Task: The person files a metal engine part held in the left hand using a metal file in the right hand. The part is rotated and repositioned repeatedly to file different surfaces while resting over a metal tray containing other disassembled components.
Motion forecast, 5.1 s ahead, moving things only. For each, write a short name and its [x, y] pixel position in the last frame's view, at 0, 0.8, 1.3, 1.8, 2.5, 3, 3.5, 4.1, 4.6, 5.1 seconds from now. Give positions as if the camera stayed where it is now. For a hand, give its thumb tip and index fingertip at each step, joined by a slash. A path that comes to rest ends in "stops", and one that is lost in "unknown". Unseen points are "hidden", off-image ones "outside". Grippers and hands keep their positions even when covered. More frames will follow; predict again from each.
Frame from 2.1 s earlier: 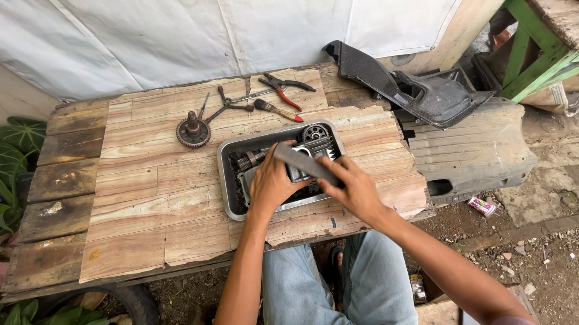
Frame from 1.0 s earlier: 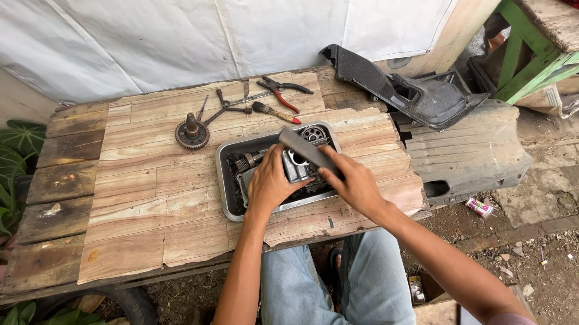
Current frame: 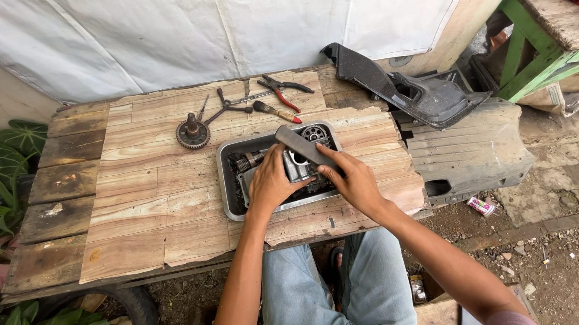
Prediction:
flat metal file: [311, 152] [315, 152] [312, 153] [303, 169] [306, 164] [314, 150] [315, 148] [312, 154] [316, 146] [319, 144]
right hand: [318, 169]/[316, 147] [322, 170]/[320, 148] [319, 171]/[317, 149] [311, 185]/[308, 161] [317, 177]/[313, 155] [320, 166]/[321, 145] [320, 161]/[319, 138] [317, 178]/[313, 148] [316, 169]/[317, 139] [317, 167]/[320, 135]

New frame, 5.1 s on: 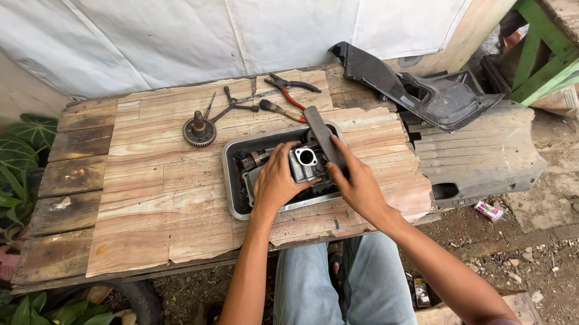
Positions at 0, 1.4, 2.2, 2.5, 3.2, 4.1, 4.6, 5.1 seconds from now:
flat metal file: [327, 144] [316, 155] [318, 189] [323, 149] [321, 177] [321, 149] [311, 147] [321, 179]
right hand: [325, 167]/[328, 135] [305, 168]/[315, 139] [307, 205]/[317, 177] [315, 160]/[325, 133] [314, 195]/[323, 167] [316, 167]/[324, 139] [308, 164]/[311, 134] [312, 196]/[317, 166]

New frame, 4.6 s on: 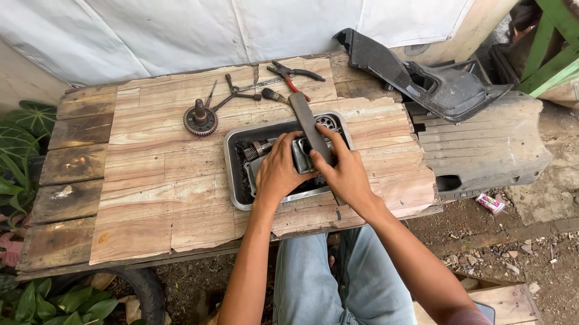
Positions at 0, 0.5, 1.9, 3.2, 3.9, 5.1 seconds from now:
flat metal file: [315, 137] [324, 170] [314, 171] [331, 162] [318, 146] [320, 175]
right hand: [312, 154]/[314, 124] [315, 187]/[320, 157] [305, 190]/[311, 158] [330, 181]/[334, 150] [313, 161]/[318, 131] [309, 191]/[321, 164]

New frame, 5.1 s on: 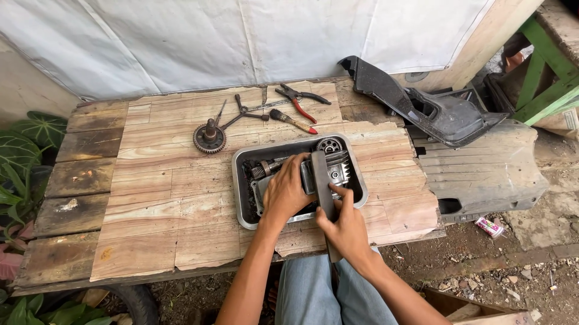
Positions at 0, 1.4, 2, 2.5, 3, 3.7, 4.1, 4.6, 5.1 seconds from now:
flat metal file: [326, 196] [325, 185] [325, 177] [328, 173] [325, 171] [318, 184] [319, 176] [319, 180] [323, 177]
right hand: [314, 212]/[326, 184] [315, 202]/[326, 176] [317, 193]/[327, 167] [321, 188]/[331, 163] [318, 187]/[328, 160] [311, 202]/[319, 177] [309, 192]/[318, 166] [312, 199]/[321, 172] [317, 196]/[326, 169]

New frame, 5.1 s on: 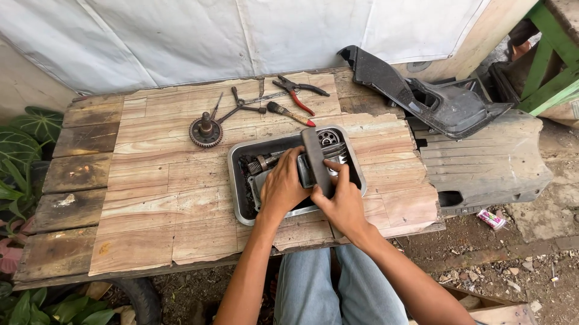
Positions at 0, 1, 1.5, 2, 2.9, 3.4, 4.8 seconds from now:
flat metal file: [320, 172] [323, 172] [323, 171] [323, 167] [333, 176] [337, 182] [313, 105]
metal engine cylinder head: [308, 170] [308, 170] [308, 170] [308, 170] [306, 172] [310, 169] [305, 150]
left hand: [315, 187]/[301, 149] [318, 186]/[302, 148] [317, 183]/[302, 148] [317, 188]/[305, 146] [317, 185]/[303, 149] [321, 183]/[307, 145] [315, 163]/[302, 128]
right hand: [314, 190]/[323, 164] [316, 187]/[325, 162] [315, 184]/[327, 158] [314, 179]/[327, 153] [311, 201]/[340, 170] [316, 213]/[343, 175] [307, 122]/[312, 93]

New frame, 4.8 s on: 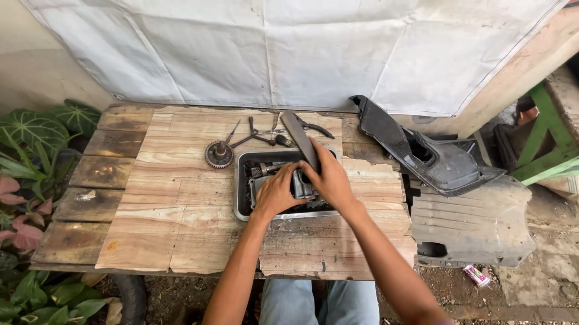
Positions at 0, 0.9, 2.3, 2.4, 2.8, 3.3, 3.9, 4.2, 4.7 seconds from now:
flat metal file: [307, 149] [303, 150] [302, 177] [297, 184] [310, 173] [307, 174] stops
right hand: [299, 164]/[307, 138] [301, 165]/[313, 146] [301, 196]/[308, 170] [299, 200]/[303, 177] [311, 189]/[314, 168] [308, 189]/[310, 168] [304, 200]/[310, 171] [310, 198]/[315, 170] [311, 198]/[310, 172]

